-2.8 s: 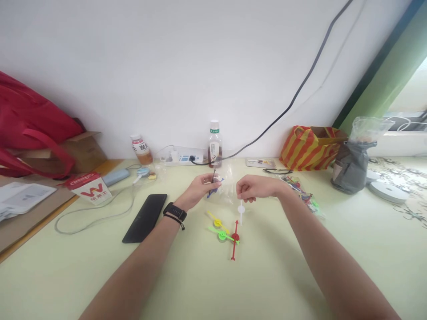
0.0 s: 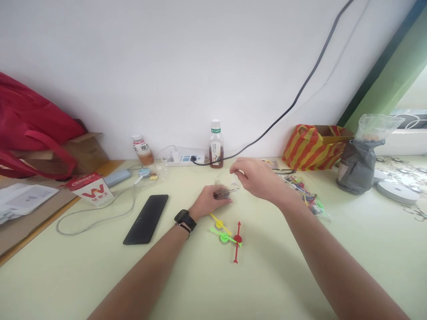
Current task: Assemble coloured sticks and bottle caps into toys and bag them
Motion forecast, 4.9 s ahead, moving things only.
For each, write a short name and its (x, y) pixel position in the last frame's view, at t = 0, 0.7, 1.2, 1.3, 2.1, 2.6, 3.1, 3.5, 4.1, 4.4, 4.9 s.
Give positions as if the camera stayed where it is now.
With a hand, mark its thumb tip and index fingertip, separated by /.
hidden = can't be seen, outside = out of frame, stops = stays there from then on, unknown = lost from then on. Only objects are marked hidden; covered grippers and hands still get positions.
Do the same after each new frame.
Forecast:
white arrow spinner: (234, 184) (228, 188) (233, 193) (233, 192) hidden hidden hidden hidden hidden hidden hidden
yellow arrow spinner: (220, 224) (220, 224) (220, 224) (220, 224) (220, 224) (220, 224) (220, 224) (220, 224) (217, 217) (227, 176) (234, 165)
right hand: (241, 172)/(232, 177) (237, 180)/(238, 187) (238, 171)/(237, 172) (237, 173)/(236, 173) (230, 198)/(235, 192) (230, 187)/(235, 186) (232, 194)/(233, 192) (229, 178)/(228, 170) (220, 220)/(222, 220) (222, 184)/(225, 183) (237, 166)/(236, 171)

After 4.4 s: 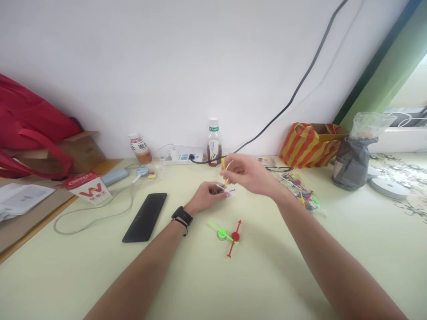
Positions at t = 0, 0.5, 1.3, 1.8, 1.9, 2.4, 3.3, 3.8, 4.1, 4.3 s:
yellow arrow spinner: (225, 174) (232, 164) (227, 186) (230, 182) (228, 185) (221, 183) (224, 183) (221, 183) (221, 184) hidden
green arrow spinner: (222, 234) (222, 234) (222, 234) (222, 234) (222, 234) (222, 234) (222, 234) (222, 234) (219, 232) (222, 206)
right hand: (219, 182)/(223, 181) (234, 164)/(233, 169) (231, 173)/(237, 183) (236, 172)/(235, 178) (232, 174)/(230, 181) (232, 189)/(234, 191) (230, 192)/(231, 195) (223, 228)/(223, 219) (216, 226)/(211, 230) (214, 203)/(208, 206)

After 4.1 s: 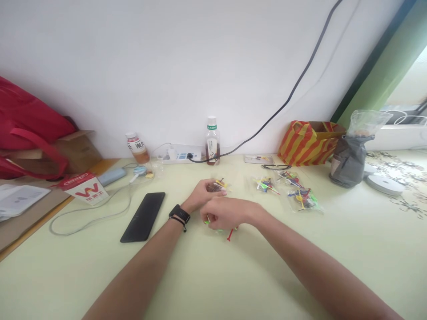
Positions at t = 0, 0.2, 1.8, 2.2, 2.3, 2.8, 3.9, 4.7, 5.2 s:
green arrow spinner: (218, 230) (220, 204) (212, 181) (216, 187) stops
red arrow spinner: (233, 230) (233, 230) (233, 230) (233, 230) (233, 230) (234, 224) (230, 165) (217, 170) (217, 177)
left hand: (226, 195)/(225, 187) (224, 194)/(222, 191) (222, 186)/(218, 186) (227, 191)/(225, 189) (227, 192)/(225, 190) (225, 189)/(224, 187) (229, 195)/(225, 188) (227, 191)/(222, 184) (228, 191)/(222, 186)
right hand: (215, 225)/(210, 229) (212, 202)/(207, 205) (222, 190)/(219, 191) (230, 177)/(218, 169) (233, 173)/(221, 166) (239, 224)/(235, 226) (229, 168)/(223, 171) (229, 167)/(221, 167) (229, 172)/(222, 173)

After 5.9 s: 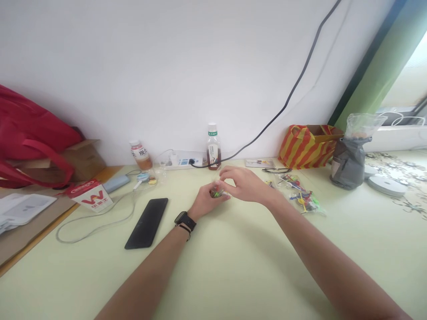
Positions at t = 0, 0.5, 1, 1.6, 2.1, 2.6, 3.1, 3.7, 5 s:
clear zip bag of toy spinners: (218, 190) (219, 192) (224, 191) (225, 185) (208, 175) (215, 181) (223, 189) (222, 193) (221, 195)
green arrow spinner: (217, 194) (218, 194) hidden hidden (199, 176) (210, 183) (217, 192) (215, 197) (213, 199)
red arrow spinner: hidden hidden hidden hidden hidden (215, 175) (223, 190) (222, 193) (221, 195)
left hand: (230, 196)/(221, 195) (230, 197)/(227, 191) (228, 187)/(231, 183) (224, 170)/(232, 175) (195, 151)/(205, 155) (211, 161)/(219, 163) (215, 170)/(220, 170) (212, 175)/(213, 172) (213, 178)/(213, 180)
right hand: (220, 182)/(224, 190) (222, 189)/(231, 191) (229, 182)/(232, 189) (226, 170)/(226, 182) (221, 180)/(225, 187) (227, 171)/(225, 169) (230, 171)/(229, 171) (231, 176)/(228, 174) (228, 177)/(228, 180)

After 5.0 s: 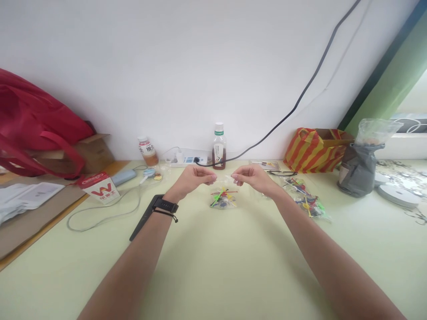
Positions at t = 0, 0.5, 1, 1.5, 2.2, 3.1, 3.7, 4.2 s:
clear zip bag of toy spinners: (224, 194) (223, 193) (223, 192) (224, 190) (224, 191) (222, 192) (223, 196) (233, 194)
red arrow spinner: (224, 194) (223, 193) (223, 192) (224, 189) (224, 188) (223, 189) (224, 191) (232, 189)
left hand: (218, 177)/(217, 178) (221, 179)/(221, 177) (218, 179)/(217, 176) (219, 179)/(218, 172) (216, 180)/(216, 177) (219, 181)/(218, 180) (225, 184)/(224, 187) (227, 179)/(214, 184)
right hand: (233, 177)/(232, 180) (231, 180)/(229, 179) (233, 178)/(230, 174) (233, 178)/(232, 174) (235, 178)/(233, 177) (231, 182)/(228, 179) (226, 184)/(228, 189) (236, 178)/(239, 184)

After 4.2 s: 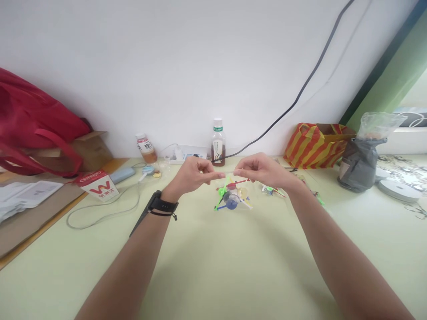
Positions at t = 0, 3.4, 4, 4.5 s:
clear zip bag of toy spinners: (232, 191) (283, 193) stops
left hand: (226, 175)/(213, 181) (268, 232)/(270, 207) unknown
right hand: (235, 174)/(238, 180) (184, 273)/(165, 280) (183, 272)/(191, 277) (240, 197)/(230, 192)

